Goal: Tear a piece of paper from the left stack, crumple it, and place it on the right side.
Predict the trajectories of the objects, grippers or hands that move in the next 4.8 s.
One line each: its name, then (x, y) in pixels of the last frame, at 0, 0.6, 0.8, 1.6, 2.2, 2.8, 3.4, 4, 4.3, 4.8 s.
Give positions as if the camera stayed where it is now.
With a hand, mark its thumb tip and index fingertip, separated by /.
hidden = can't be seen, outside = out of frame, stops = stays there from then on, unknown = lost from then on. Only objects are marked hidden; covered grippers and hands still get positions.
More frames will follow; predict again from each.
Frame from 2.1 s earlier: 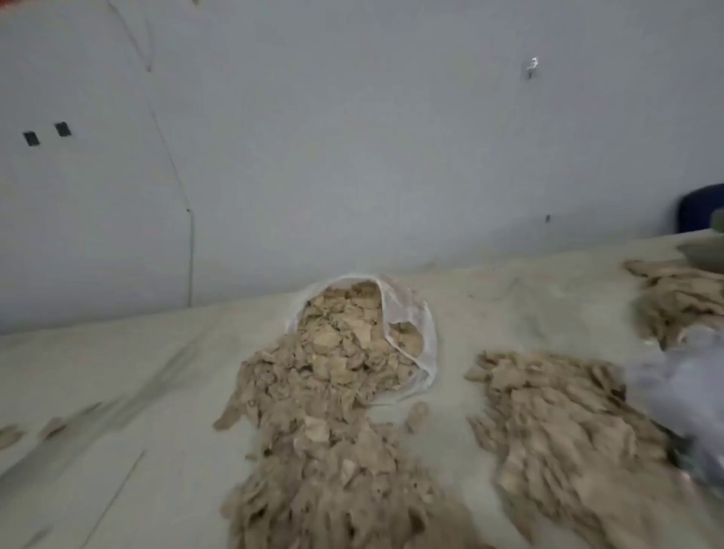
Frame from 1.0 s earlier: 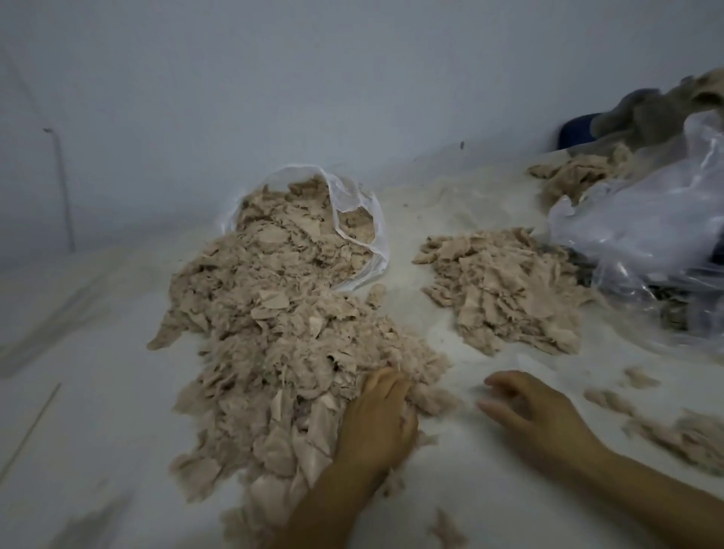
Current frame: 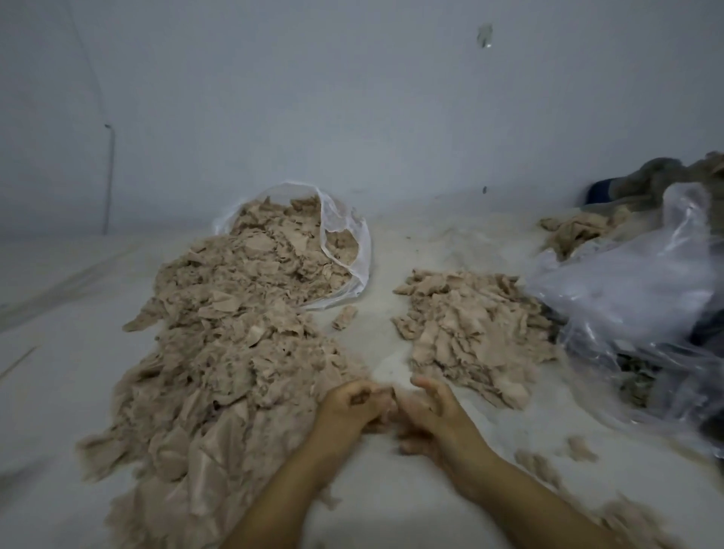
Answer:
tan paper piece: (398, 410) (389, 405) (386, 399) (364, 400) (399, 414) (431, 382) hidden hidden hidden hidden
tan paper piece: hidden hidden hidden hidden hidden hidden hidden (399, 400) (395, 395) (401, 441)
left hand: (385, 397)/(389, 404) (379, 382)/(393, 395) (378, 378)/(391, 390) (346, 365)/(349, 386) (388, 375)/(379, 407) (374, 383)/(384, 388) (357, 412)/(357, 415) (346, 401)/(354, 386) (394, 402)/(386, 388) (386, 402)/(392, 414)
right hand: (394, 402)/(401, 391) (399, 390)/(398, 414) (392, 385)/(396, 396) (406, 384)/(394, 412) (398, 387)/(411, 402) (439, 374)/(430, 364) (404, 458)/(405, 476) (412, 392)/(419, 402) (400, 409)/(403, 386) (386, 405)/(391, 410)

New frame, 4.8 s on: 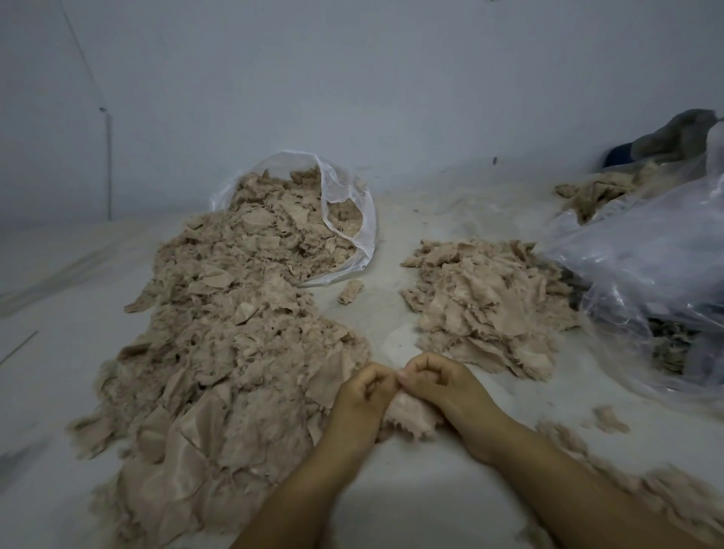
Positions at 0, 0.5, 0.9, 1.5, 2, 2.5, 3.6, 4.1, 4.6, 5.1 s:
tan paper piece: (412, 414) (416, 375) (434, 360) (446, 338) hidden hidden hidden hidden hidden hidden
tan paper piece: hidden hidden hidden hidden (380, 393) (376, 432) (415, 366) (405, 367) (388, 413) (388, 417)
left hand: (394, 374)/(402, 387) (383, 358)/(394, 374) (387, 379)/(389, 394) (344, 354)/(356, 365) (384, 374)/(366, 394) (389, 381)/(369, 364) (361, 377)/(354, 358) (344, 363)/(346, 382) (388, 380)/(391, 393) (381, 377)/(386, 387)
right hand: (394, 376)/(400, 382) (420, 348)/(427, 361) (435, 343)/(440, 353) (438, 348)/(447, 332) (379, 385)/(383, 356) (374, 418)/(379, 400) (406, 368)/(419, 341) (398, 379)/(413, 345) (381, 400)/(379, 382) (376, 402)/(371, 392)

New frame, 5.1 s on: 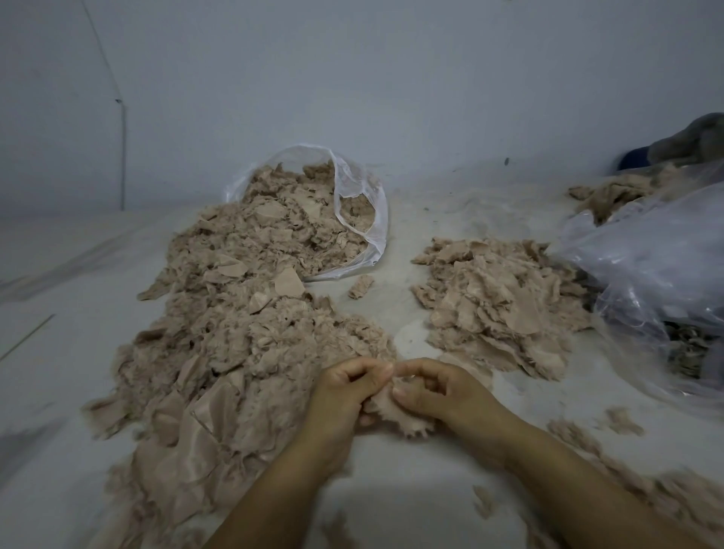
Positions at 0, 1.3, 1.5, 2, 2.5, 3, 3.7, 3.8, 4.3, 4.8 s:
tan paper piece: hidden (392, 384) (393, 388) (407, 380) (411, 380) (404, 398) (444, 345) stops
tan paper piece: hidden hidden hidden hidden hidden hidden (376, 404) (386, 387) (390, 377) (392, 390)
left hand: (395, 369)/(400, 379) (384, 360)/(383, 359) (372, 354)/(380, 362) (412, 370)/(412, 375) (400, 363)/(408, 388) (387, 358)/(399, 373) (376, 348)/(389, 365) (363, 346)/(375, 360) (387, 366)/(391, 357) (386, 372)/(382, 354)
right hand: (390, 394)/(384, 384) (391, 382)/(400, 378) (400, 373)/(406, 386) (406, 363)/(411, 369) (413, 358)/(423, 368) (399, 374)/(412, 387) (375, 407)/(385, 394) (395, 386)/(404, 385) (402, 373)/(403, 362) (394, 393)/(399, 376)

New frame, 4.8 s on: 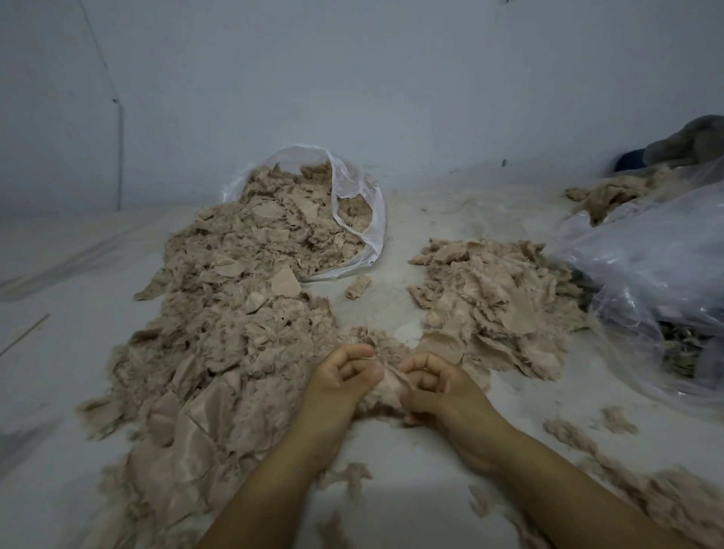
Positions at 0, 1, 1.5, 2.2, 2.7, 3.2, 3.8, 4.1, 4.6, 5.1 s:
tan paper piece: (388, 391) (404, 394) (394, 392) (457, 321) (491, 321) stops
tan paper piece: hidden hidden hidden (398, 356) (386, 378) (395, 395) (405, 394) (397, 385) (416, 366) (408, 392)
left hand: (382, 372)/(378, 355) (388, 378)/(397, 383) (426, 394)/(411, 373) (364, 356)/(374, 377) (376, 381)/(385, 339) (382, 373)/(391, 386) (391, 362)/(399, 379) (383, 365)/(390, 386) (364, 347)/(375, 352) (389, 375)/(402, 382)
right hand: (390, 394)/(395, 376) (389, 384)/(403, 377) (398, 372)/(405, 379) (470, 322)/(458, 330) (381, 382)/(388, 393) (397, 378)/(404, 389) (408, 361)/(405, 372) (387, 381)/(397, 363) (414, 353)/(414, 365) (396, 372)/(404, 374)

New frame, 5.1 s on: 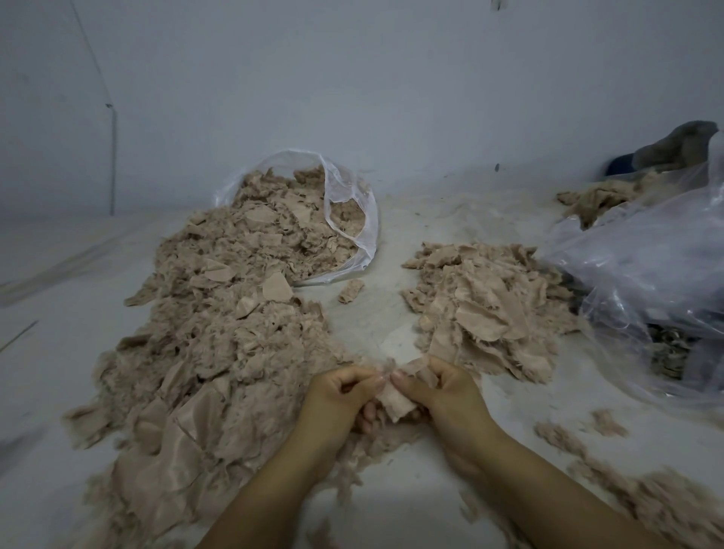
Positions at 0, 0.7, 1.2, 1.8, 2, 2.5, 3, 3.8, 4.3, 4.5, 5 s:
tan paper piece: (398, 395) (436, 369) hidden hidden hidden hidden hidden hidden hidden hidden hidden
tan paper piece: hidden (379, 388) (373, 391) (393, 412) (407, 390) (394, 376) (452, 337) hidden hidden hidden hidden
tan paper piece: hidden hidden hidden hidden hidden hidden (376, 391) (380, 377) (374, 403) (391, 394) (379, 395)
left hand: (380, 378)/(393, 385) (352, 358)/(360, 375) (352, 369)/(361, 368) (379, 373)/(384, 393) (350, 347)/(357, 373) (410, 391)/(399, 377) (355, 360)/(361, 363) (364, 364)/(374, 371) (370, 360)/(356, 404) (348, 348)/(348, 394) (368, 366)/(374, 380)
right hand: (386, 375)/(395, 377) (425, 352)/(437, 347) (372, 408)/(386, 409) (384, 384)/(388, 387) (405, 366)/(409, 378) (398, 361)/(399, 368) (442, 340)/(442, 343) (400, 370)/(403, 385) (371, 404)/(376, 372) (394, 380)/(395, 383) (382, 392)/(385, 381)

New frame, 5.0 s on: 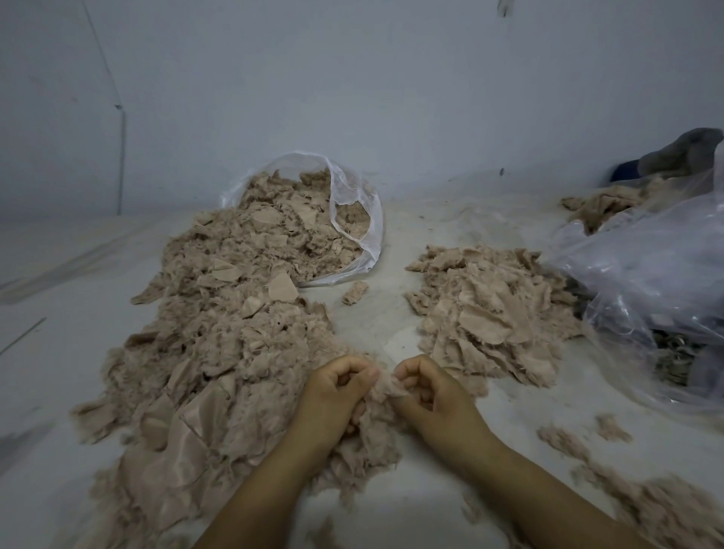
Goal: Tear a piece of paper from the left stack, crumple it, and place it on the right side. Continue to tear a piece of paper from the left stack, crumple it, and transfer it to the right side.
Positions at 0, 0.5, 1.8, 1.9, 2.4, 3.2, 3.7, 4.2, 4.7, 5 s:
tan paper piece: (384, 396) (374, 392) (390, 397) (388, 407) (391, 384) (440, 359) hidden hidden hidden hidden
tan paper piece: hidden (375, 451) (375, 451) (375, 451) (375, 451) (375, 451) (373, 423) (376, 416) (394, 415) (390, 416)
left hand: (373, 367)/(378, 382) (339, 347)/(349, 377) (381, 374)/(389, 372) (373, 377)/(371, 348) (387, 384)/(386, 361) (359, 367)/(358, 359) (358, 375)/(376, 364) (382, 362)/(372, 401) (397, 391)/(400, 389) (384, 375)/(381, 384)
right hand: (386, 394)/(389, 383) (395, 375)/(403, 391) (399, 389)/(397, 392) (402, 396)/(386, 406) (378, 403)/(380, 354) (425, 363)/(436, 323) (387, 417)/(389, 413) (384, 402)/(393, 388) (398, 380)/(405, 393) (389, 388)/(396, 400)

